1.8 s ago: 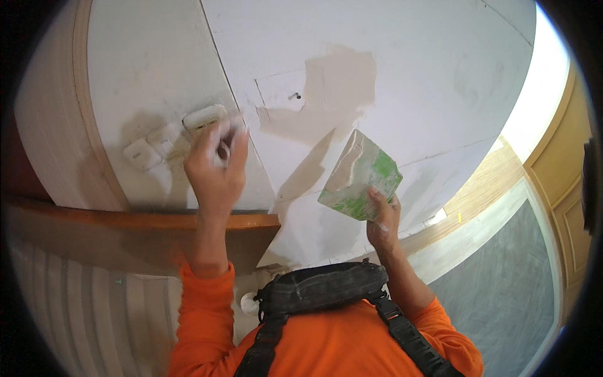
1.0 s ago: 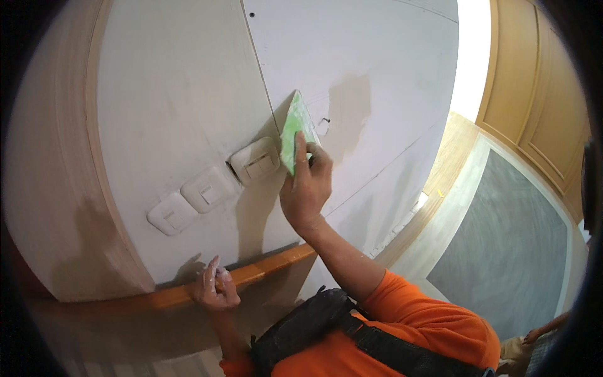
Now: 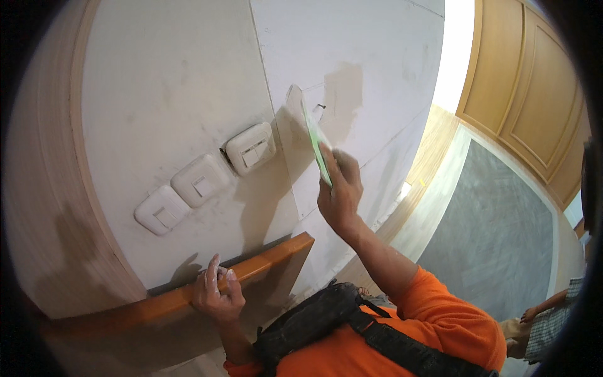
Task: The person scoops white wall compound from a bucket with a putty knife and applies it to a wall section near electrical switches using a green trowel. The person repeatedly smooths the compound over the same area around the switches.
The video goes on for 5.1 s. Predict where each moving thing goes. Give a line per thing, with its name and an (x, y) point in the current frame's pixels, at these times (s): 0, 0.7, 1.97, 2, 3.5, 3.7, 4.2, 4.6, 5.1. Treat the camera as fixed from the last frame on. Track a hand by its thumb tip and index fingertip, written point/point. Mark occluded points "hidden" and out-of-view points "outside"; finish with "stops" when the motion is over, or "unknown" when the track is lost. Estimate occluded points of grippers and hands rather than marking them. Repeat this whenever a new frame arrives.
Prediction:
green plastic trowel: (316, 143) (357, 183) (322, 63) (323, 62) (314, 54) (345, 69) (360, 96) (356, 111) (351, 140)
left hand: (227, 273)/(215, 256) (284, 280)/(282, 272) (315, 115)/(309, 115) (315, 114)/(309, 115) (310, 114)/(305, 115) (309, 114)/(306, 116) (312, 119)/(305, 116) (308, 118)/(301, 114) (297, 203)/(290, 199)
right hand: (322, 176)/(317, 146) (379, 188)/(374, 181) (349, 78)/(331, 84) (352, 77)/(333, 82) (341, 72)/(324, 74) (365, 88)/(346, 88) (373, 113)/(357, 106) (365, 132)/(347, 119) (364, 156)/(351, 139)

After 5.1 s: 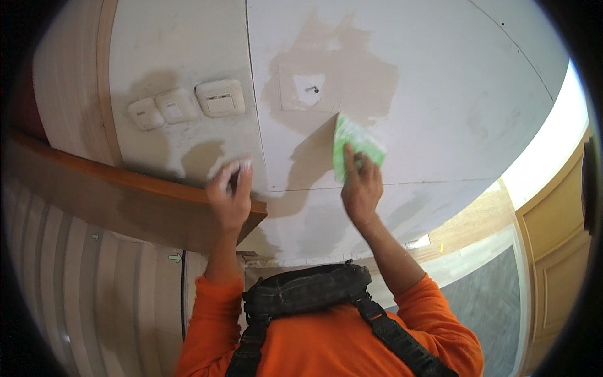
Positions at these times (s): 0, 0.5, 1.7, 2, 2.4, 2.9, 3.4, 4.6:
green plastic trowel: (354, 147) (333, 151) (292, 120) (270, 128) (290, 164) (313, 169) (309, 169) (352, 149)
left hand: (246, 169)/(244, 162) (239, 266)/(240, 265) (236, 280)/(237, 281) (237, 279)/(238, 279) (236, 280)/(238, 281) (241, 281)/(242, 282) (242, 288)/(243, 288) (244, 287)/(245, 286)
right hand: (362, 173)/(352, 146) (325, 180)/(324, 147) (297, 160)/(289, 119) (288, 158)/(273, 119) (306, 190)/(289, 157) (327, 193)/(316, 164) (317, 190)/(305, 164) (365, 179)/(353, 148)

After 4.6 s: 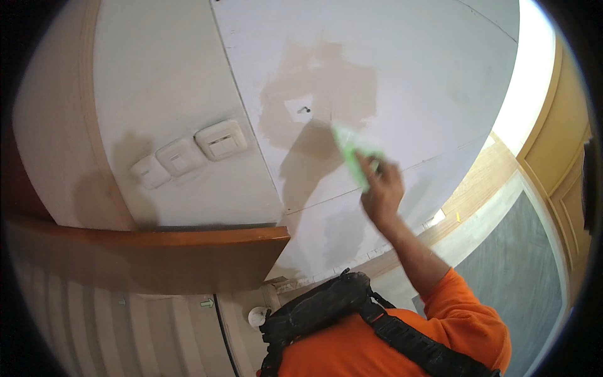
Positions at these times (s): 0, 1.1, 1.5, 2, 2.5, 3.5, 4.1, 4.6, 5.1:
green plastic trowel: (354, 154) (305, 244) (302, 323) (292, 358) (303, 327) (288, 303) (289, 301) (280, 331) (272, 332)
left hand: (285, 310)/(286, 309) (322, 265)/(317, 258) (313, 329)/(319, 323) (299, 358)/(302, 355) (306, 332)/(309, 331) (290, 303)/(294, 302) (292, 306)/(295, 306) (281, 339)/(282, 338) (267, 340)/(271, 336)
right hand: (373, 176)/(355, 152) (325, 247)/(316, 241) (314, 303)/(314, 302) (282, 300)/(276, 298) (272, 307)/(266, 308) (275, 301)/(275, 300) (269, 309)/(271, 308) (272, 303)/(270, 299) (271, 311)/(266, 307)

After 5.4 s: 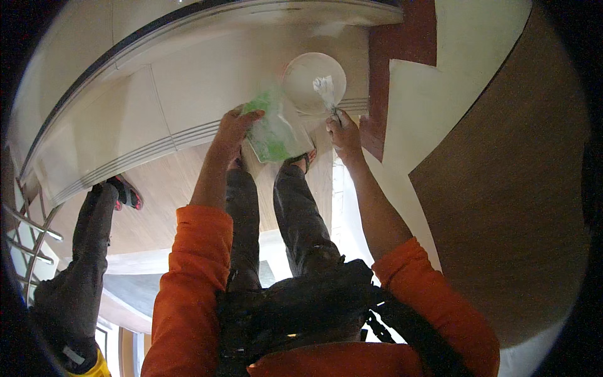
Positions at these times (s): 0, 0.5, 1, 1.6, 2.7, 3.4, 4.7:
green plastic trowel: (274, 127) (287, 115) (290, 115) (271, 94) (273, 68) (286, 64) (424, 330)
metal putty knife: (328, 97) (343, 90) (328, 116) (351, 96) (337, 98) (391, 103) (537, 325)
left hand: (260, 112)/(261, 110) (273, 103)/(274, 106) (276, 91)/(284, 97) (256, 76)/(266, 82) (247, 81)/(250, 75) (265, 95)/(267, 77) unknown
right hand: (327, 122)/(331, 112) (336, 125)/(343, 110) (325, 134)/(328, 125) (333, 118)/(335, 114) (337, 127)/(335, 130) (374, 125)/(369, 131) (489, 293)/(490, 272)

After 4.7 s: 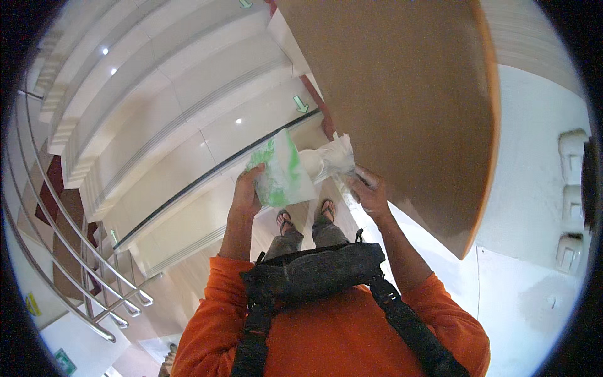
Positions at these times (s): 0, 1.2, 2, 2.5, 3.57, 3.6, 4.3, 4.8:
green plastic trowel: (281, 172) (260, 134) (289, 162) (282, 167) (323, 169) (322, 170) (291, 153) (284, 133)
metal putty knife: (340, 160) (337, 171) (338, 157) (348, 129) (355, 152) (354, 153) (352, 103) (337, 146)
left hand: (263, 166)/(268, 161) (240, 154)/(241, 138) (269, 184)/(280, 173) (255, 181)/(265, 177) (300, 155)/(308, 149) (298, 155)/(306, 149) (267, 145)/(281, 138) (252, 130)/(266, 120)
right hand: (350, 178)/(349, 173) (354, 192)/(346, 185) (359, 180)/(351, 178) (365, 154)/(355, 142) (362, 162)/(360, 146) (362, 162)/(359, 147) (359, 130)/(349, 125) (355, 163)/(356, 147)

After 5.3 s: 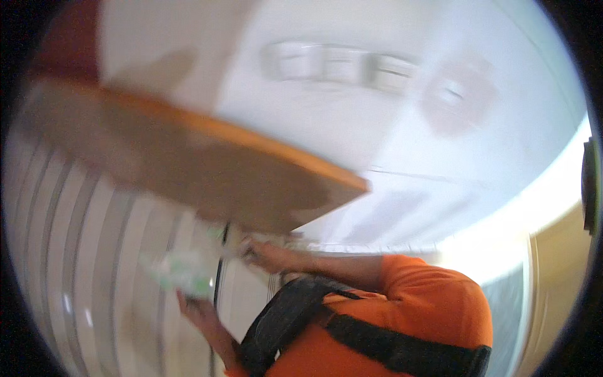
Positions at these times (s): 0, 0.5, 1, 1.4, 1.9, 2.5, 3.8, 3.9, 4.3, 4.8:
green plastic trowel: (184, 271) (339, 214) (430, 244) (478, 261) (471, 323) (463, 340) (462, 316) (458, 323) (474, 308) (456, 304)
metal putty knife: (235, 245) (294, 244) (363, 238) (414, 231) (398, 236) (466, 301) (465, 290) (461, 278) (452, 272) (443, 278)
left hand: (187, 284)/(184, 273) (321, 236)/(315, 218) (417, 261)/(419, 255) (414, 240)/(415, 242) (383, 247)/(386, 240) (456, 293)/(448, 295) (448, 297)/(441, 299) (447, 287)/(440, 287) (444, 266)/(435, 273) (440, 272)/(429, 275)
right hand: (251, 259)/(248, 253) (347, 252)/(345, 233) (432, 270)/(423, 265) (468, 284)/(458, 274) (465, 334)/(465, 330) (458, 351)/(461, 342) (454, 326)/(460, 319) (459, 328)/(461, 322) (472, 320)/(478, 310) (460, 313)/(462, 301)

